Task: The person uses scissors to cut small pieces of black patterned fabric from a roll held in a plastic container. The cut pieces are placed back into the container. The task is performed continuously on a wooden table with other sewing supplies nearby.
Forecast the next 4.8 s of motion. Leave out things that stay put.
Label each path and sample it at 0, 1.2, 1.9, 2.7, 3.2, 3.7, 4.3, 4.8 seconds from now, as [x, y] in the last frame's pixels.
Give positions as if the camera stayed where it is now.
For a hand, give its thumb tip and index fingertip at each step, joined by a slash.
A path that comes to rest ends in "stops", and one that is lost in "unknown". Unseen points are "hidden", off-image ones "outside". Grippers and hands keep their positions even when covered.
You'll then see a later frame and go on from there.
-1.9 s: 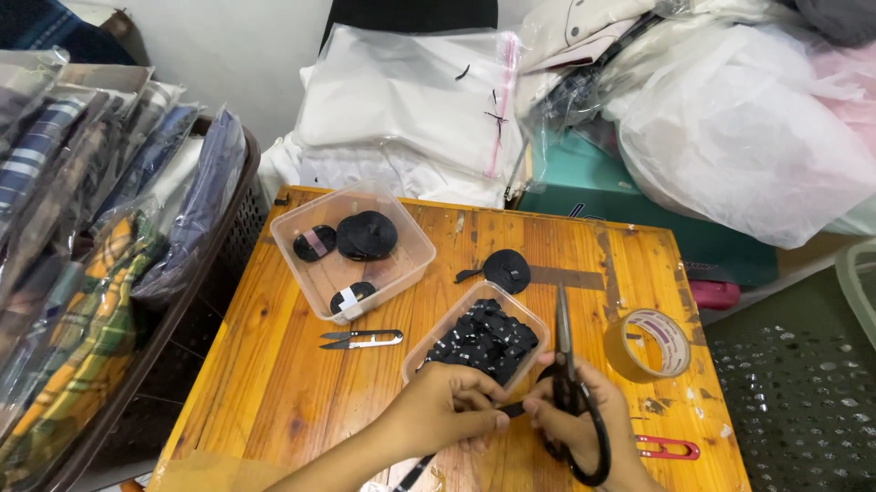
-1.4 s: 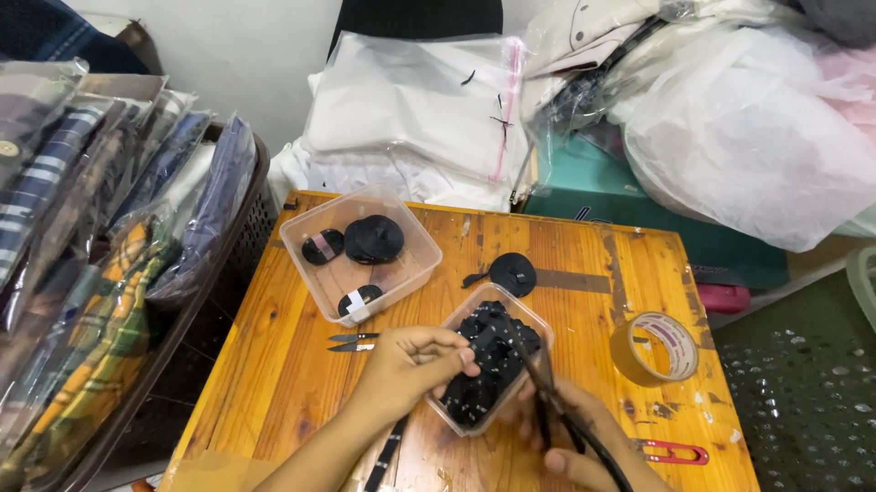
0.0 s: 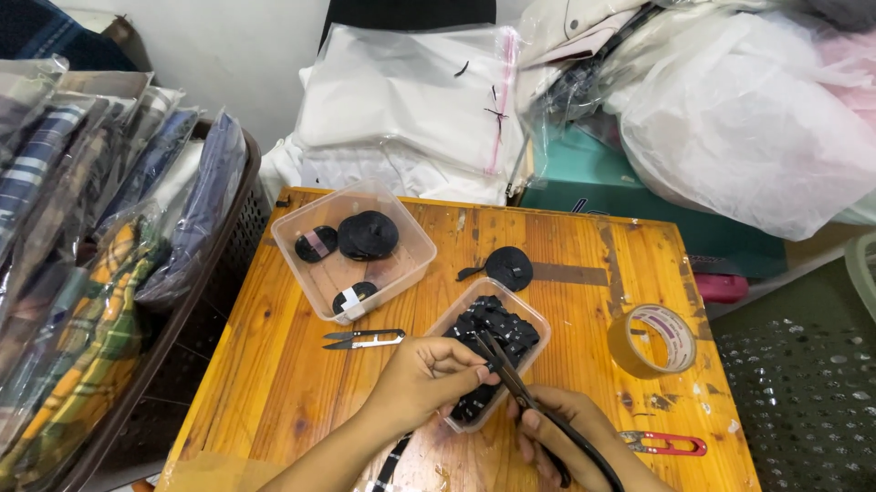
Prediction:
large black scissors: [527, 403] [584, 373] [527, 405] [526, 406] [526, 406] [526, 406] [565, 387] [581, 385]
black patterned fabric strip: [402, 443] [426, 461] [388, 439] [400, 454] [401, 451] [402, 448] [488, 415] [410, 446]
left hand: [486, 370]/[491, 377] [513, 414]/[505, 427] [473, 357]/[480, 360] [492, 370]/[495, 381] [491, 369]/[494, 377] [487, 366]/[490, 376] [521, 427]/[512, 429] [486, 374]/[492, 371]
right hand: [520, 411]/[509, 420] [538, 396]/[554, 355] [524, 420]/[502, 414] [513, 416]/[504, 414] [512, 411]/[512, 429] [510, 412]/[516, 427] [523, 412]/[535, 372] [557, 420]/[551, 363]

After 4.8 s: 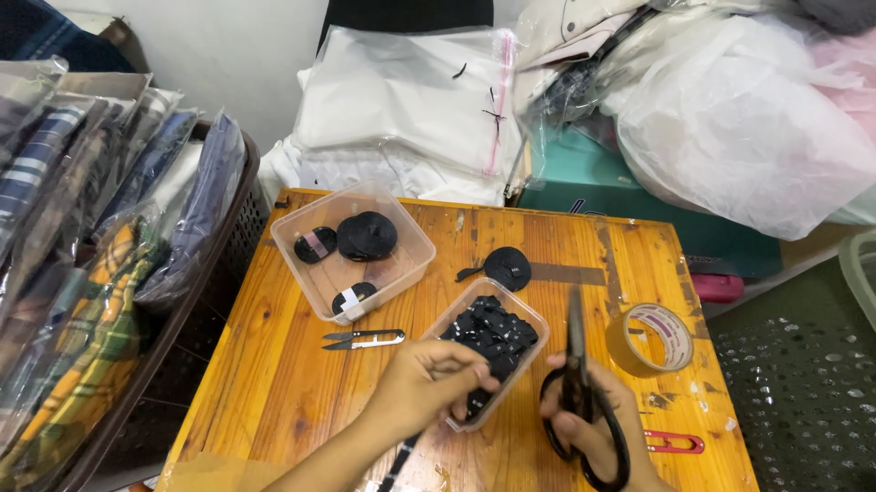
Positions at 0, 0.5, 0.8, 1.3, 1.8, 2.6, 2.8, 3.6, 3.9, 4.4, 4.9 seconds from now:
large black scissors: [579, 383] [525, 414] [525, 406] [522, 401] [520, 396] [563, 384] [579, 373] [522, 412] [521, 407] [522, 406] [543, 393]
black patterned fabric strip: [409, 444] [409, 425] [413, 441] [413, 447] [412, 449] [480, 406] [512, 395] [380, 452] [386, 458] [388, 460] [399, 447]
left hand: [485, 372]/[490, 369] [462, 343]/[468, 336] [482, 358]/[490, 361] [483, 360]/[491, 363] [485, 357]/[493, 362] [513, 409]/[515, 415] [505, 398]/[506, 412] [465, 344]/[472, 349] [476, 353]/[483, 361] stops
right hand: [555, 417]/[549, 361] [519, 437]/[500, 420] [520, 418]/[506, 416] [512, 410]/[506, 418] [509, 401]/[500, 412] [520, 405]/[533, 366] [537, 390]/[550, 355] [513, 451]/[494, 403] [514, 426]/[495, 408] [506, 415]/[502, 417] [512, 406]/[512, 375]

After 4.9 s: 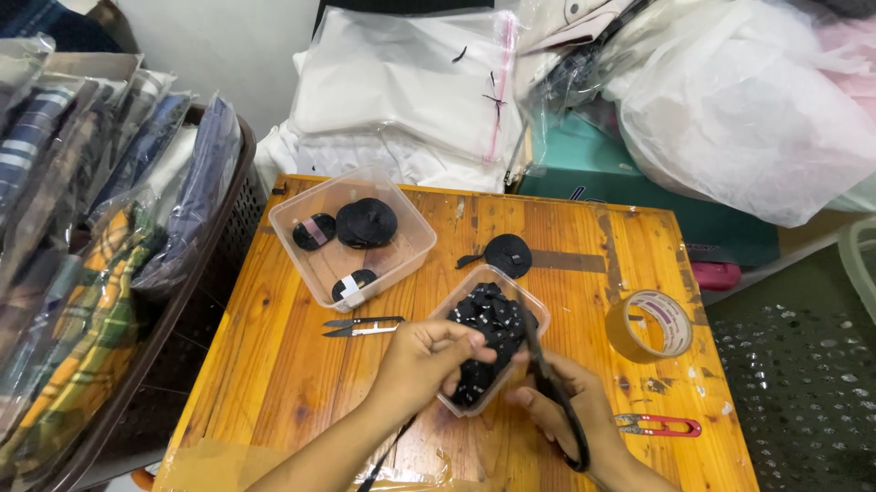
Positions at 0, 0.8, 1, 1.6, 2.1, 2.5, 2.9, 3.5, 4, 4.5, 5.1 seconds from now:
large black scissors: [545, 379] [584, 355] [571, 373] [528, 392] [526, 390] [524, 389] [538, 380] [572, 362] [550, 380] [532, 389] [529, 384]
black patterned fabric strip: [402, 432] [419, 444] [407, 427] [392, 437] [395, 439] [393, 438] [394, 433] [423, 453] [395, 431] [387, 443] [387, 455]
left hand: [479, 335]/[486, 346] [508, 380]/[508, 393] [480, 347]/[485, 351] [472, 336]/[478, 340] [480, 343]/[488, 348] [476, 343]/[485, 347] [476, 341]/[482, 345] [513, 399]/[508, 403] [469, 342]/[474, 337] [478, 337]/[489, 336] [482, 343]/[489, 342]
right hand: [514, 392]/[514, 361] [540, 369]/[554, 334] [579, 351]/[543, 347] [522, 406]/[503, 397] [514, 401]/[506, 400] [508, 398]/[503, 401] [516, 397]/[509, 358] [530, 380]/[540, 340] [546, 428]/[519, 387] [526, 404]/[509, 400] [517, 390]/[508, 400]

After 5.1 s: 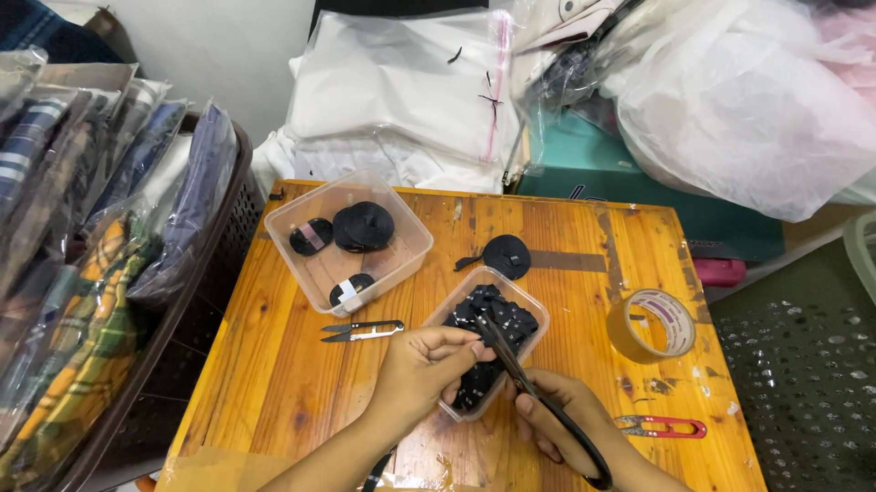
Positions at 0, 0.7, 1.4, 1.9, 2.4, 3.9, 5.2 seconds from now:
large black scissors: [528, 387] [524, 388] [566, 372] [569, 376] [527, 393] [526, 393] [587, 371]
black patterned fabric strip: [383, 462] [388, 452] [409, 463] [397, 443] [389, 449] [398, 453] [413, 444]
left hand: [479, 346]/[486, 345] [475, 343]/[484, 345] [518, 406]/[509, 406] [480, 358]/[485, 357] [474, 346]/[480, 344] [482, 351]/[487, 353] [492, 371]/[498, 374]
right hand: [516, 393]/[507, 403] [507, 398]/[511, 407] [523, 395]/[534, 356] [545, 428]/[540, 358] [517, 406]/[499, 398] [510, 403]/[508, 407] [564, 403]/[554, 339]

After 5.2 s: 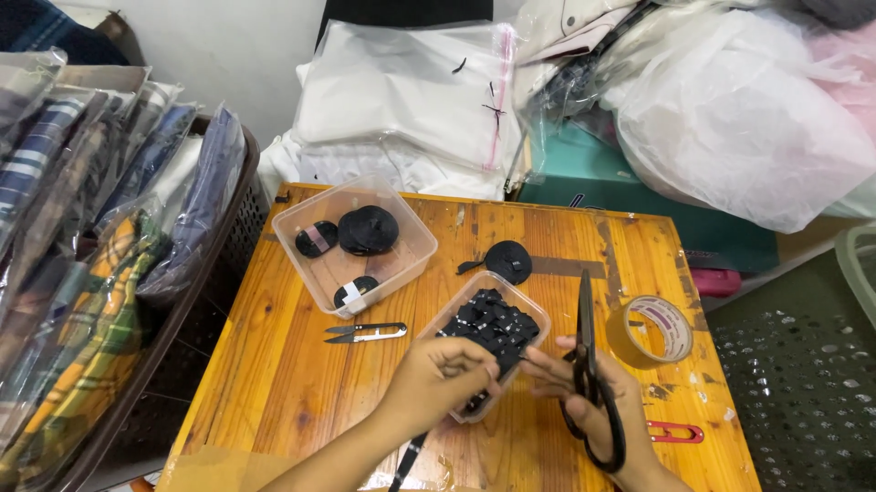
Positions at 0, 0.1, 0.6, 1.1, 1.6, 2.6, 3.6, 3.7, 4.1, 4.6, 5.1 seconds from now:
large black scissors: [587, 372] [581, 388] [523, 401] [528, 398] [524, 395] [564, 375] [549, 392] [534, 399] [528, 401] stops
black patterned fabric strip: [418, 441] [409, 436] [397, 432] [408, 437] [408, 435] [423, 464] [408, 421] [406, 414] stops
left hand: [495, 371]/[501, 374] [477, 349]/[486, 354] [467, 338]/[473, 333] [479, 345]/[489, 354] [477, 345]/[487, 352] [512, 397]/[519, 360] [471, 340]/[479, 341] [462, 331]/[468, 333] [463, 333]/[472, 337] stops
right hand: [565, 402]/[555, 341] [567, 439]/[540, 360] [515, 423]/[493, 394] [515, 408]/[496, 393] [511, 407]/[504, 407] [524, 399]/[534, 352] [546, 428]/[513, 380] [525, 421]/[503, 403] [516, 416]/[514, 415] [511, 406]/[508, 412] [506, 409]/[521, 423]

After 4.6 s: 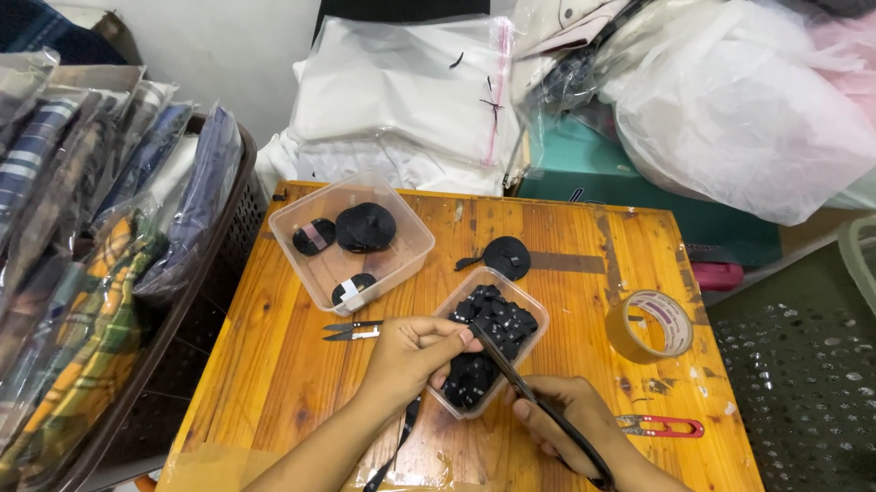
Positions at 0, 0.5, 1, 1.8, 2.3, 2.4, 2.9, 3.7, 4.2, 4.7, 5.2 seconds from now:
large black scissors: [527, 392] [527, 395] [559, 377] [575, 361] [526, 389] [524, 389] [522, 388] [564, 368] [568, 371] [526, 388] [524, 388]
black patterned fabric strip: [412, 411] [411, 413] [419, 443] [416, 430] [405, 414] [409, 417] [411, 417] [436, 456] [409, 425] [409, 414] [413, 417]
left hand: [468, 332]/[478, 338] [468, 334]/[476, 337] [493, 379]/[500, 352] [485, 371]/[492, 374] [465, 334]/[472, 338] [470, 337]/[477, 347] [469, 337]/[478, 342] [518, 410]/[503, 402] [477, 353]/[483, 352] [463, 335]/[468, 333] [469, 335]/[479, 341]
right hand: [511, 403]/[509, 409] [506, 406]/[521, 420] [519, 404]/[531, 351] [536, 402]/[546, 335] [521, 399]/[494, 388] [517, 397]/[494, 390] [509, 401]/[503, 401] [522, 397]/[533, 355] [543, 419]/[537, 342] [522, 406]/[500, 394] [512, 400]/[505, 398]

